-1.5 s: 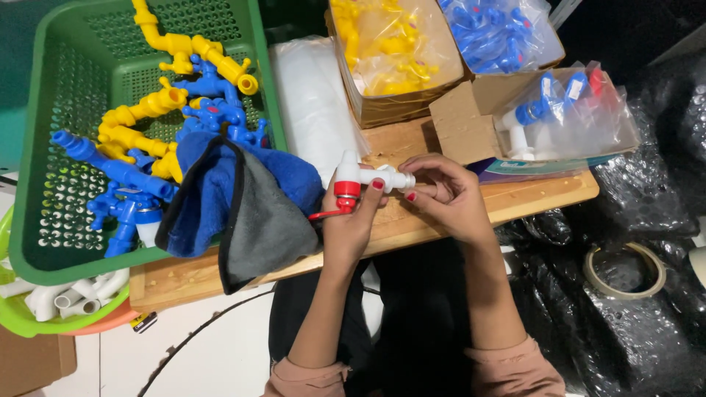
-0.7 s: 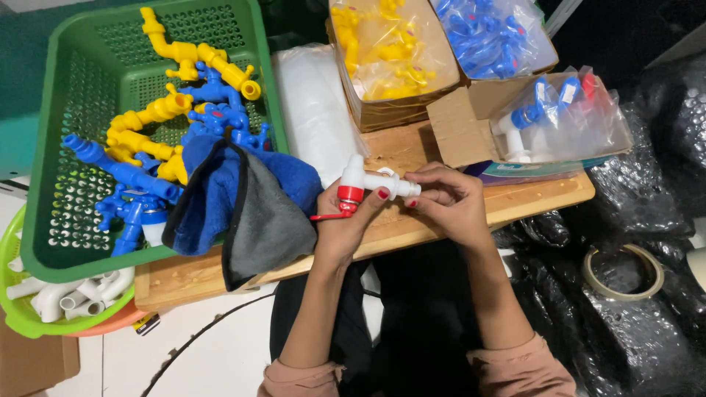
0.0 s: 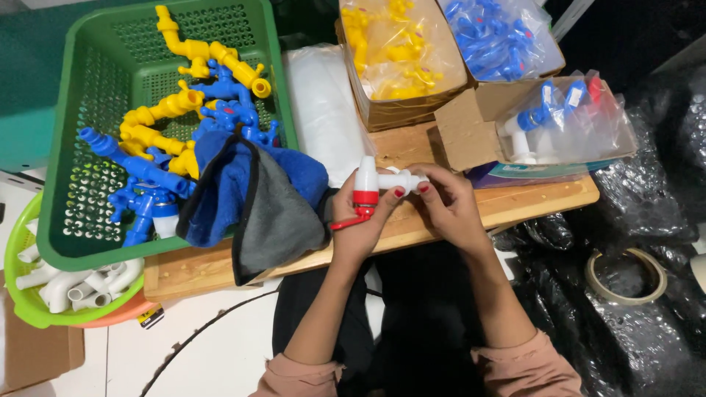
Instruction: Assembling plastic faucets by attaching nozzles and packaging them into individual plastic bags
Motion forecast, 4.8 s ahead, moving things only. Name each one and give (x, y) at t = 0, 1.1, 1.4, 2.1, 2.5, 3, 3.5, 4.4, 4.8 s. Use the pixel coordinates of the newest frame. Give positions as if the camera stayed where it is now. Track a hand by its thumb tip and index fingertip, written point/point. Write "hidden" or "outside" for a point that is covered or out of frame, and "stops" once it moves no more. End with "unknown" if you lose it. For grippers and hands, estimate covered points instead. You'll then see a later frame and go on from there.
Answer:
white faucet with red handle: (373, 185) (392, 199) (385, 196) (370, 192) (363, 194) (360, 195) (362, 196) (357, 195) (370, 195)
left hand: (402, 189)/(389, 173) (410, 203)/(413, 208) (397, 204)/(398, 208) (384, 194)/(387, 197) (378, 194)/(383, 197) (374, 195)/(378, 202) (377, 196)/(380, 204) (368, 191)/(376, 196) (383, 196)/(387, 198)
right hand: (420, 178)/(407, 172) (431, 197)/(431, 176) (417, 202)/(418, 177) (403, 189)/(405, 153) (391, 204)/(399, 157) (385, 218)/(394, 164) (398, 224)/(392, 170) (365, 235)/(393, 156) (372, 235)/(405, 167)

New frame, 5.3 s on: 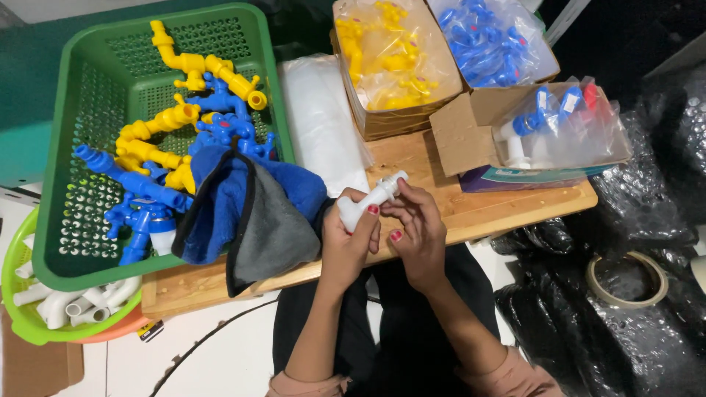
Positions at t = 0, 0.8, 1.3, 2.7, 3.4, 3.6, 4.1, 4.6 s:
white faucet with red handle: (362, 206) (359, 208) (357, 205) (386, 228) (380, 226) (382, 227) (378, 222) (377, 223)
left hand: (375, 206)/(379, 210) (372, 208)/(373, 220) (377, 212)/(380, 199) (404, 239)/(407, 214) (399, 236)/(403, 216) (401, 240)/(403, 219) (396, 232)/(399, 210) (399, 232)/(404, 210)
right hand: (391, 231)/(401, 187) (401, 237)/(399, 192) (399, 223)/(421, 178) (423, 200)/(414, 232) (414, 233)/(414, 213) (415, 226)/(419, 225) (413, 229)/(411, 203) (416, 243)/(415, 204)

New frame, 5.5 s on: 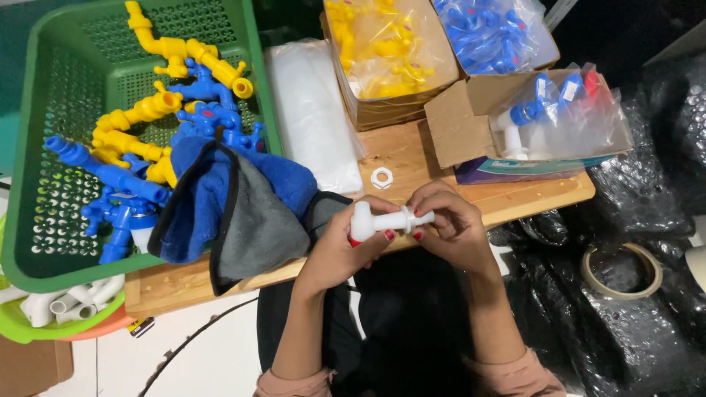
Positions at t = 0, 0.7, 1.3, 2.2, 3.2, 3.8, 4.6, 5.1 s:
white faucet with red handle: (375, 223) (376, 225) (377, 229) (350, 218) (358, 216) stops
white plastic hex nut: (382, 178) (382, 178) (382, 178) (393, 183) (403, 199) (420, 195) (408, 203) (407, 199)
left hand: (396, 234)/(399, 210) (392, 237)/(398, 214) (394, 240)/(396, 215) (371, 234)/(371, 183) (373, 232)/(378, 188) (371, 233)/(376, 189) (383, 225)/(384, 193) (381, 225)/(382, 195)
right hand: (409, 231)/(415, 215) (409, 224)/(406, 212) (410, 221)/(412, 235) (400, 198)/(385, 165) (408, 209)/(404, 186) (427, 197)/(411, 184) (406, 210)/(401, 185) (449, 198)/(397, 190)

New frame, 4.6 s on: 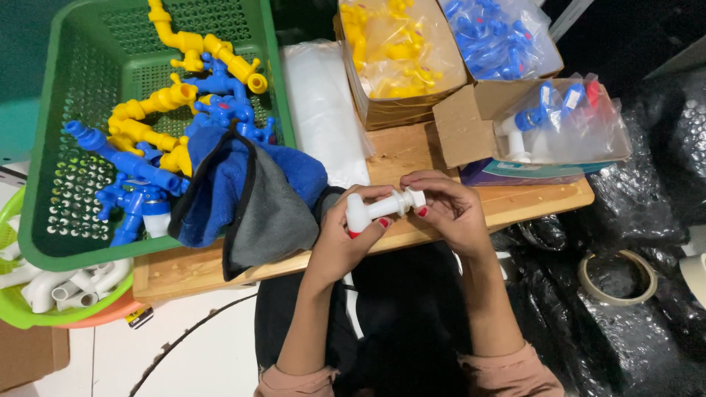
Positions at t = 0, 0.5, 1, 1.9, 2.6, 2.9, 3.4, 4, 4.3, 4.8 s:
white plastic hex nut: (416, 200) (415, 196) (419, 205) (412, 198) (413, 204) (415, 206) (418, 215) (416, 212) (411, 208) (413, 207)
left hand: (391, 220)/(393, 189) (389, 219)/(391, 191) (391, 228)/(396, 198) (384, 224)/(390, 193) (389, 223)/(391, 194) (393, 228)/(394, 201) (395, 233)/(400, 205) (393, 231)/(396, 201) (397, 230)/(397, 201) (391, 230)/(392, 203)
right hand: (413, 207)/(409, 183) (456, 196)/(404, 188) (425, 207)/(423, 215) (420, 206)/(415, 164) (410, 213)/(402, 193) (430, 212)/(403, 169) (428, 207)/(419, 223) (435, 210)/(404, 205) (419, 198)/(408, 218) (422, 206)/(406, 198)

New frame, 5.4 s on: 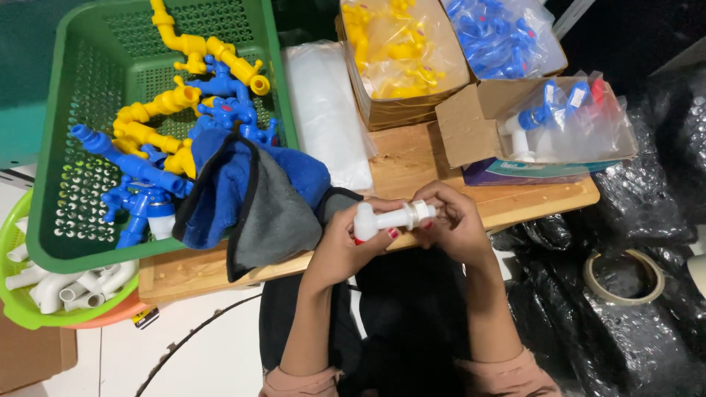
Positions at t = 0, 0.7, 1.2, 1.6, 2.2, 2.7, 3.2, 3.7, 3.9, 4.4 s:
white faucet with red handle: (376, 222) (379, 223) (378, 219) (376, 217) (391, 233) (373, 212) (380, 213) (393, 215) (409, 209) (416, 210)
white plastic hex nut: (420, 213) (422, 216) (420, 211) (418, 209) (426, 228) (406, 200) (412, 210) (419, 211) (432, 200) (436, 199)
left hand: (400, 232)/(401, 204) (400, 232)/(401, 205) (400, 231)/(401, 203) (398, 226)/(400, 201) (411, 243)/(417, 218) (393, 215)/(385, 202) (397, 224)/(388, 216) (415, 230)/(393, 209) (403, 183)/(403, 166) (354, 172)/(353, 152)
right hand: (419, 221)/(416, 204) (415, 221)/(420, 217) (426, 214)/(414, 204) (414, 220)/(410, 198) (434, 209)/(424, 230) (413, 209)/(401, 177) (398, 194)/(411, 204) (393, 220)/(412, 211) (396, 209)/(417, 206) (403, 209)/(417, 201)

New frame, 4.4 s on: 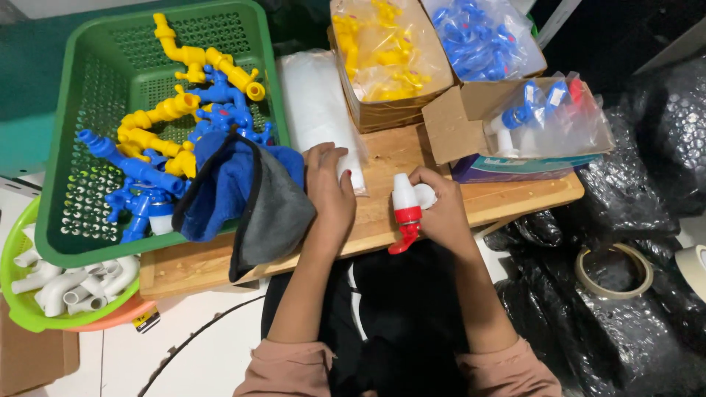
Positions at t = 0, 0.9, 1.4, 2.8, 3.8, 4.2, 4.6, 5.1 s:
white faucet with red handle: (407, 206) (410, 197) (408, 205) (404, 205) (389, 232) (406, 243) (395, 241) (386, 236)
white plastic hex nut: (426, 195) (430, 191) (424, 193) (430, 198) (421, 209) (429, 212) (422, 211) (419, 210)
clear plastic bag: (321, 116) (341, 132) (342, 133) (346, 135) (343, 142) (344, 140) (347, 137) (348, 148)
left hand: (348, 173)/(346, 153) (378, 180)/(379, 169) (379, 190)/(396, 176) (371, 185)/(375, 155) (380, 192)/(381, 178) (366, 182)/(360, 159) (376, 187)/(367, 161) (385, 193)/(385, 182)
right hand: (394, 206)/(408, 198) (401, 197)/(407, 184) (387, 198)/(385, 166) (414, 197)/(401, 178) (395, 202)/(385, 176) (407, 207)/(393, 187) (398, 207)/(382, 173) (395, 203)/(390, 187)

